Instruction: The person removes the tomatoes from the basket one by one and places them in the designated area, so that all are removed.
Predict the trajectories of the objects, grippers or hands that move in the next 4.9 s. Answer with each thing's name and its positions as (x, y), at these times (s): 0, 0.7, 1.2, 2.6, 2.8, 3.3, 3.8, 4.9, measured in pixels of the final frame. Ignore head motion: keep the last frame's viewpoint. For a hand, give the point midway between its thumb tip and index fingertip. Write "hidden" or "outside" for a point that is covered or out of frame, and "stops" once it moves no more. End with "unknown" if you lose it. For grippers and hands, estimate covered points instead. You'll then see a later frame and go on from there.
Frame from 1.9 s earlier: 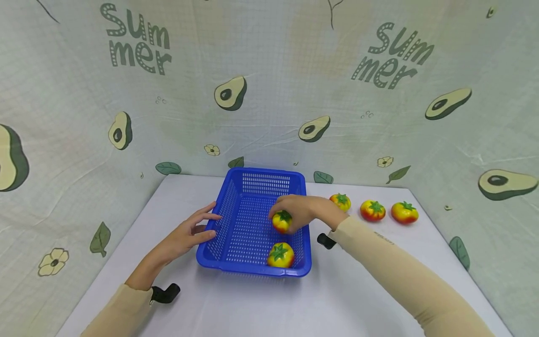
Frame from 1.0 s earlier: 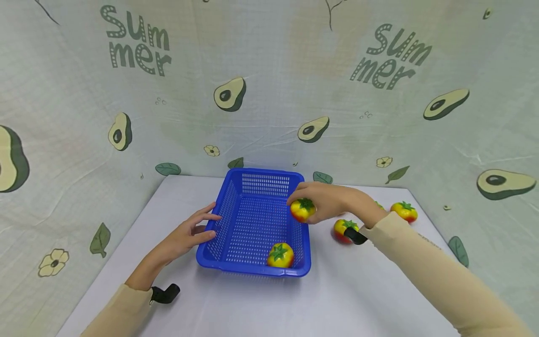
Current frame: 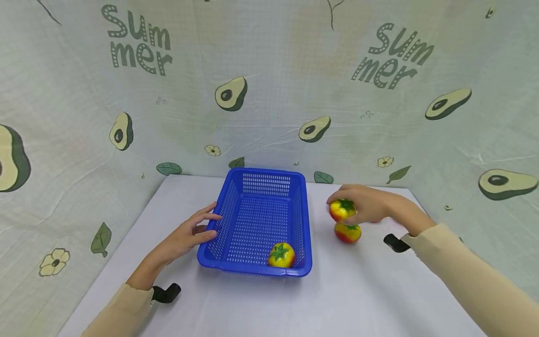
yellow-red tomato: (342, 210) (365, 215) (375, 220) (385, 232) stops
right hand: (338, 216) (361, 221) (372, 225) (383, 236) (382, 237) (381, 237) (381, 237) (372, 226)

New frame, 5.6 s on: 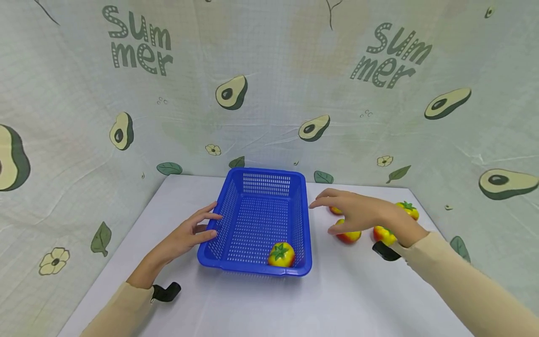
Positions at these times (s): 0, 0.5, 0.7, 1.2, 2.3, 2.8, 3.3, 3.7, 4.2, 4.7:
yellow-red tomato: (281, 256) (281, 256) (281, 256) (281, 256) (281, 256) (280, 255) (279, 253) (280, 243) (287, 227) (303, 219)
right hand: (321, 223) (295, 228) (287, 233) (279, 246) (276, 263) (276, 265) (275, 263) (277, 250) (283, 236) (299, 226)

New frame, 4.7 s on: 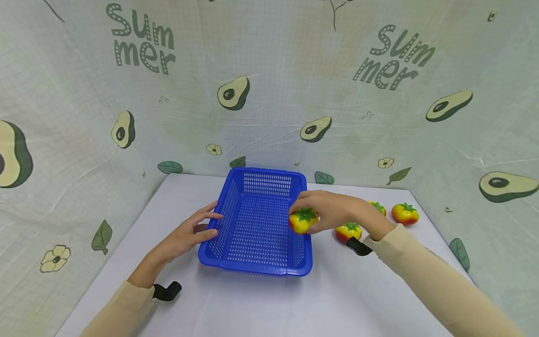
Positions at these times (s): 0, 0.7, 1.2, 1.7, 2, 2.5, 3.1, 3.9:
yellow-red tomato: (303, 220) (331, 216) (358, 217) (381, 223) (393, 226) (408, 226) (421, 231) (424, 238)
right hand: (300, 227) (329, 222) (354, 224) (378, 229) (389, 231) (406, 233) (420, 235) (423, 240)

